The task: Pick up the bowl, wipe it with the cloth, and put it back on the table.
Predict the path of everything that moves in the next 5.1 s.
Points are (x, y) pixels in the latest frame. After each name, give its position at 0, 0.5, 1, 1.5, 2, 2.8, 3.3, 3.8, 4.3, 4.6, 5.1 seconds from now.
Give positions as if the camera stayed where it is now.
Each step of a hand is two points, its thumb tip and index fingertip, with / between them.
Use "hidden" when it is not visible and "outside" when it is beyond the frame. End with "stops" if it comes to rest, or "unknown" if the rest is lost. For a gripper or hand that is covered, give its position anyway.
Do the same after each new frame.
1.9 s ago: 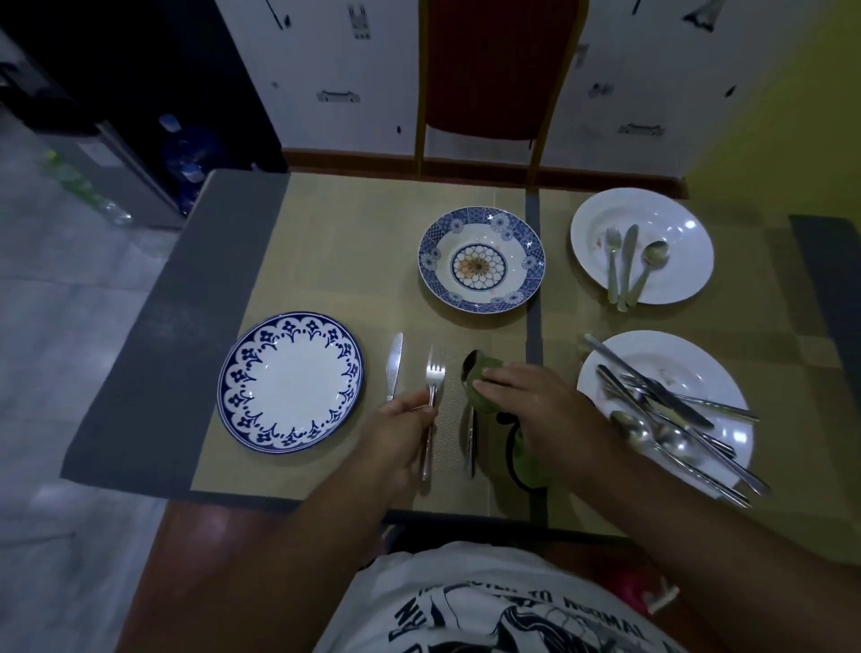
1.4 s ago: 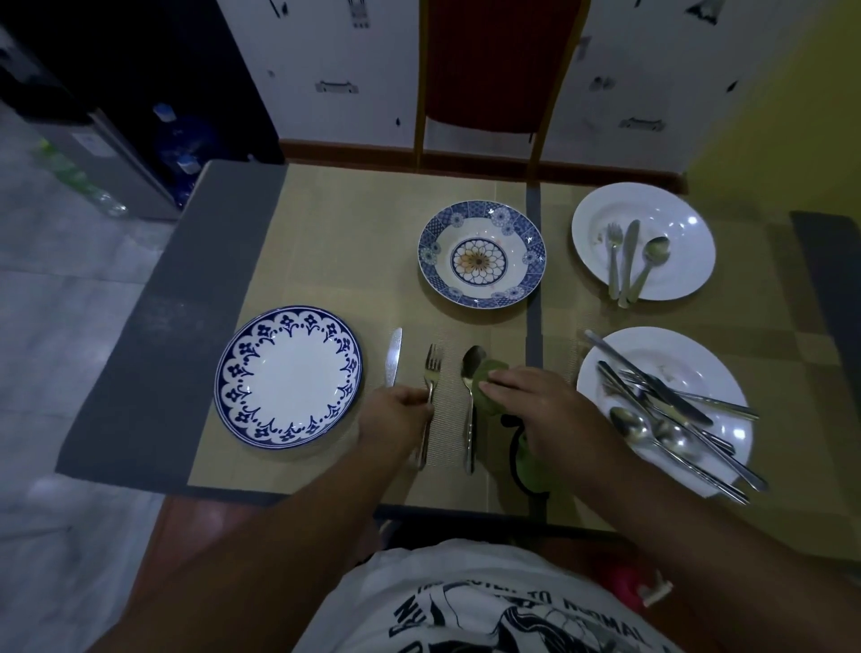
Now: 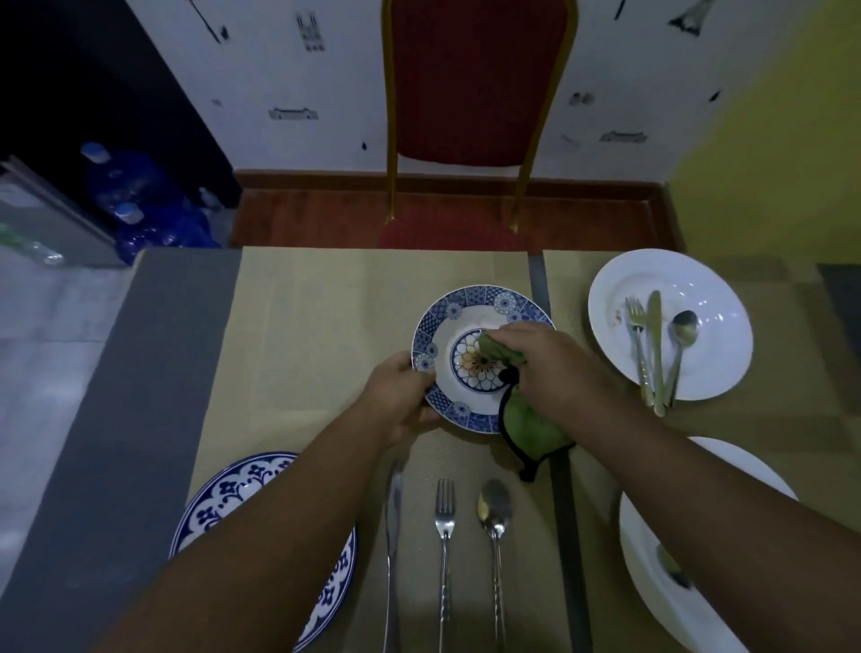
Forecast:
green cloth with black trim: (527, 407) (486, 407) (531, 463) (483, 520) (455, 555) (475, 446) (354, 386) (342, 397) (371, 409) (534, 491) (815, 633)
blue floral bowl: (480, 358) (487, 391) (500, 470) (461, 496) (454, 495) (367, 427) (295, 342) (300, 347) (307, 349) stops
left hand: (443, 375)/(444, 362) (430, 426)/(439, 404) (426, 500)/(447, 476) (387, 524)/(407, 497) (368, 522)/(392, 503) (289, 464)/(309, 448) (232, 382)/(250, 369) (241, 379)/(262, 371) (232, 369)/(271, 379) (415, 424)/(447, 434) (670, 515)/(689, 536)
right hand: (532, 367)/(491, 337) (480, 452)/(457, 372) (545, 481)/(491, 428) (509, 552)/(449, 497) (475, 583)/(417, 536) (508, 433)/(449, 382) (377, 369)/(330, 329) (351, 371)/(313, 340) (388, 383)/(346, 341) (555, 458)/(512, 397) (856, 613)/(808, 530)

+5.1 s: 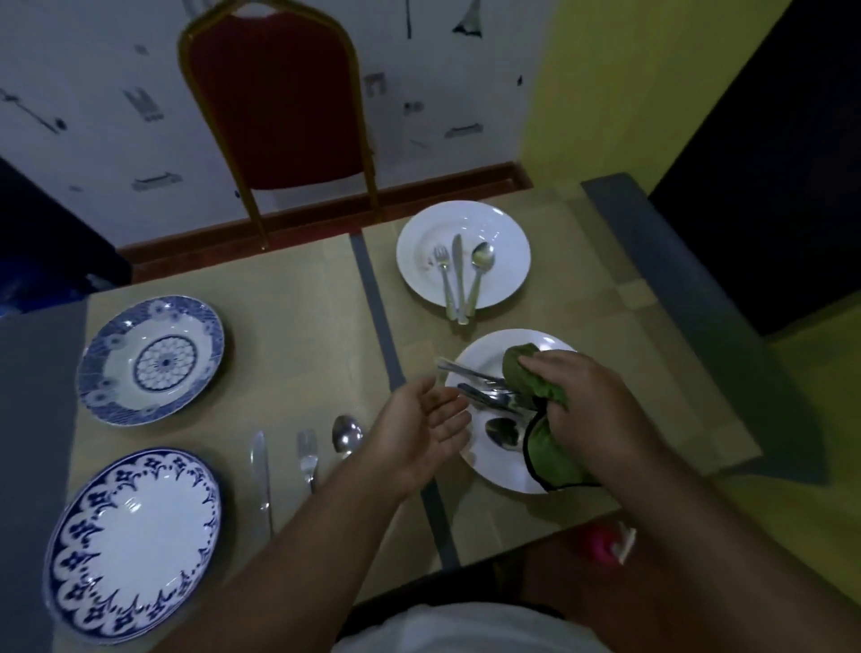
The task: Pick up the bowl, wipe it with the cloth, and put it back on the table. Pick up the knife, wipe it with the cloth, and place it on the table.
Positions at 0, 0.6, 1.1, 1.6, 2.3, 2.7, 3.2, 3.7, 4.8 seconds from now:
green cloth with black trim: (545, 424) (587, 415) (549, 381) (483, 378) (459, 386) (496, 372) (477, 418) (432, 419) (319, 381)
steel table knife: (484, 378) (518, 389) (488, 383) (448, 445) (439, 451) (426, 426) (387, 371) (337, 409) (275, 360)
left hand: (442, 382)/(467, 395) (491, 375)/(489, 365) (475, 398)/(481, 398) (455, 432)/(472, 422) (454, 438)/(457, 429) (431, 443)/(444, 436) (387, 394)/(403, 400) (344, 401)/(348, 370) (272, 357)/(269, 358)
right hand: (565, 399)/(525, 354) (608, 401)/(572, 354) (571, 387)/(534, 332) (491, 440)/(462, 393) (489, 417)/(443, 388) (517, 356)/(477, 323) (492, 392)/(451, 354) (447, 393)/(398, 357) (324, 357)/(282, 332)

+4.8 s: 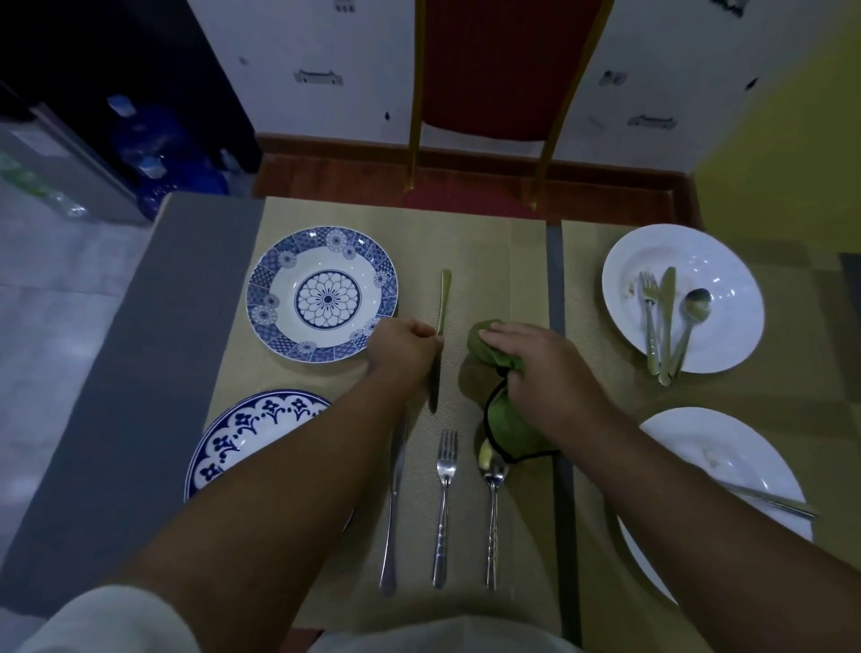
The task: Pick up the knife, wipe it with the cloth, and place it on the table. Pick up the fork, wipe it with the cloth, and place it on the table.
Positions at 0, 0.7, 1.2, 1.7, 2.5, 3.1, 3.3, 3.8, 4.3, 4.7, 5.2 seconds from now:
green cloth with black trim: (506, 397) (504, 412) (492, 395) (496, 398) (779, 574) (854, 623) (836, 617) (825, 614) (737, 578) (732, 561) (742, 552)
steel table knife: (439, 339) (437, 336) (419, 318) stops
steel spoon: hidden hidden hidden hidden hidden (729, 539) (729, 539) (696, 537) (684, 553) (697, 573) (671, 545)
left hand: (442, 337)/(434, 334) (472, 418)/(442, 364) (458, 389)/(419, 342) (464, 399)/(428, 347) (673, 513)/(647, 427) (685, 525)/(695, 480) (659, 514)/(669, 490) (665, 531)/(663, 508) (664, 597)/(690, 593) (693, 601)/(721, 589) (665, 577)/(684, 557)
right hand: (518, 372)/(483, 327) (517, 389)/(481, 347) (505, 369)/(471, 328) (506, 370)/(471, 331) (827, 561)/(785, 486) outside/(857, 536) (859, 604)/(834, 534) (858, 601)/(827, 528) (758, 600)/(717, 526) (739, 573)/(711, 507) (770, 554)/(731, 484)

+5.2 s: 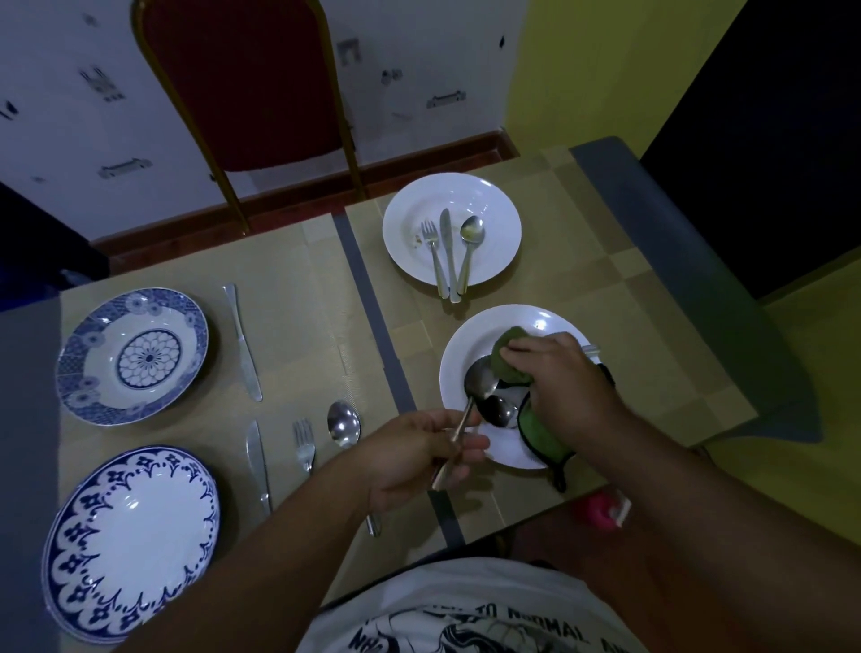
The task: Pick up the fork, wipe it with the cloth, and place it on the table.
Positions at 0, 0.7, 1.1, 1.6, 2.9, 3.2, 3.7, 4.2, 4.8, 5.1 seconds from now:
green cloth with black trim: (530, 401) (513, 413) (521, 410) (489, 389) (479, 416) (454, 416) (424, 413) (382, 383) (355, 341) (356, 341)
steel spoon: (463, 420) (465, 421) (459, 427) (450, 441) (404, 376) (387, 395) (347, 369) (329, 353) (318, 324) (316, 325)
left hand: (465, 447)/(483, 426) (468, 428)/(482, 418) (454, 439)/(475, 424) (463, 423)/(475, 418) (396, 366)/(422, 367) (381, 387)/(390, 375) (348, 381)/(360, 362) (323, 343)/(323, 339) (310, 315)/(310, 314) (305, 313)/(306, 315)
right hand: (547, 392)/(506, 354) (514, 400)/(480, 355) (518, 382)/(500, 366) (492, 445)/(466, 393) (490, 385)/(452, 352) (455, 384)/(425, 361) (420, 378)/(388, 361) (371, 350)/(349, 340) (363, 314)/(332, 297) (363, 319)/(333, 301)

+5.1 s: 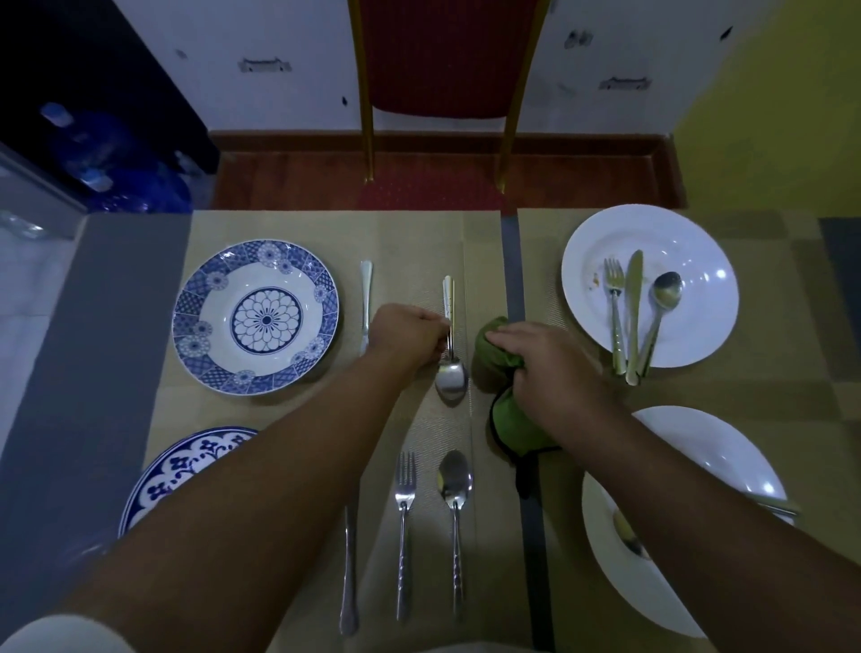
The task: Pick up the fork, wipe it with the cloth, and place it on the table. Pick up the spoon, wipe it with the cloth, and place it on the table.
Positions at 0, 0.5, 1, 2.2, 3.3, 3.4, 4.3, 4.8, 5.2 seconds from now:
green cloth with black trim: (509, 397) (586, 449) (839, 598) outside (765, 564) (750, 579) (757, 548) (761, 540) (755, 616)
steel fork: (767, 504) (767, 504) (767, 504) (742, 548) (670, 541) (658, 578) (649, 544) (679, 578) (665, 520)
left hand: (445, 327)/(446, 331) (493, 361)/(515, 377) (647, 491)/(664, 501) (741, 547)/(765, 561) (650, 548)/(677, 563) (664, 555)/(686, 566) (661, 561)/(674, 559) (698, 603)/(705, 601) (684, 535)/(687, 535)
right hand: (525, 373)/(494, 337) (616, 416)/(573, 361) outside/(811, 492) outside (797, 532)/(746, 477) (763, 567)/(711, 514) (787, 528)/(739, 472) (789, 536)/(746, 491) (771, 564)/(698, 519)

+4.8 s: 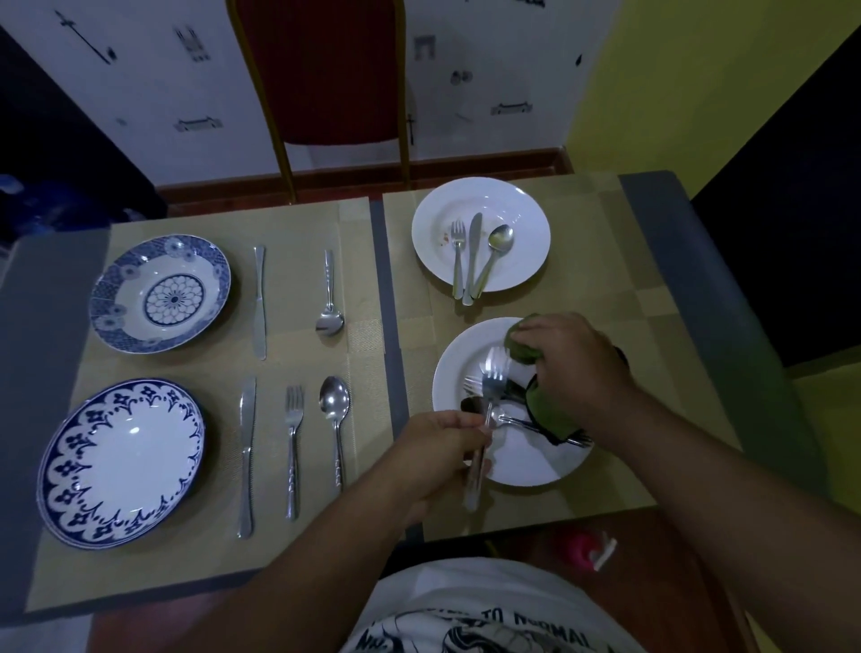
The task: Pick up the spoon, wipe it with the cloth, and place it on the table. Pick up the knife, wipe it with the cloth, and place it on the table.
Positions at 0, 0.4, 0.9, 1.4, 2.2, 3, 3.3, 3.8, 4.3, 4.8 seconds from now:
green cloth with black trim: (541, 385) (514, 422) (500, 417) (430, 387) (335, 326) (340, 336) (348, 339) (444, 355) (601, 417) (634, 411)
steel fork: (484, 424) (464, 378) (445, 388) (376, 363) (296, 304) (292, 297) stops
left hand: (490, 433)/(499, 433) (465, 376)/(474, 381) (453, 390)/(439, 378) (377, 367)/(384, 359) (290, 301)/(294, 297) (323, 356)/(306, 312) (313, 357)/(304, 310) (399, 360)/(385, 305) (520, 431)/(490, 380) (551, 404)/(554, 408)
right hand: (554, 375)/(529, 353) (513, 377)/(479, 367) (499, 378)/(473, 356) (428, 360)/(399, 352) (344, 301)/(307, 279) (345, 311)/(311, 289) (354, 313)/(322, 291) (453, 328)/(414, 294) (606, 386)/(557, 360) (645, 381)/(613, 368)

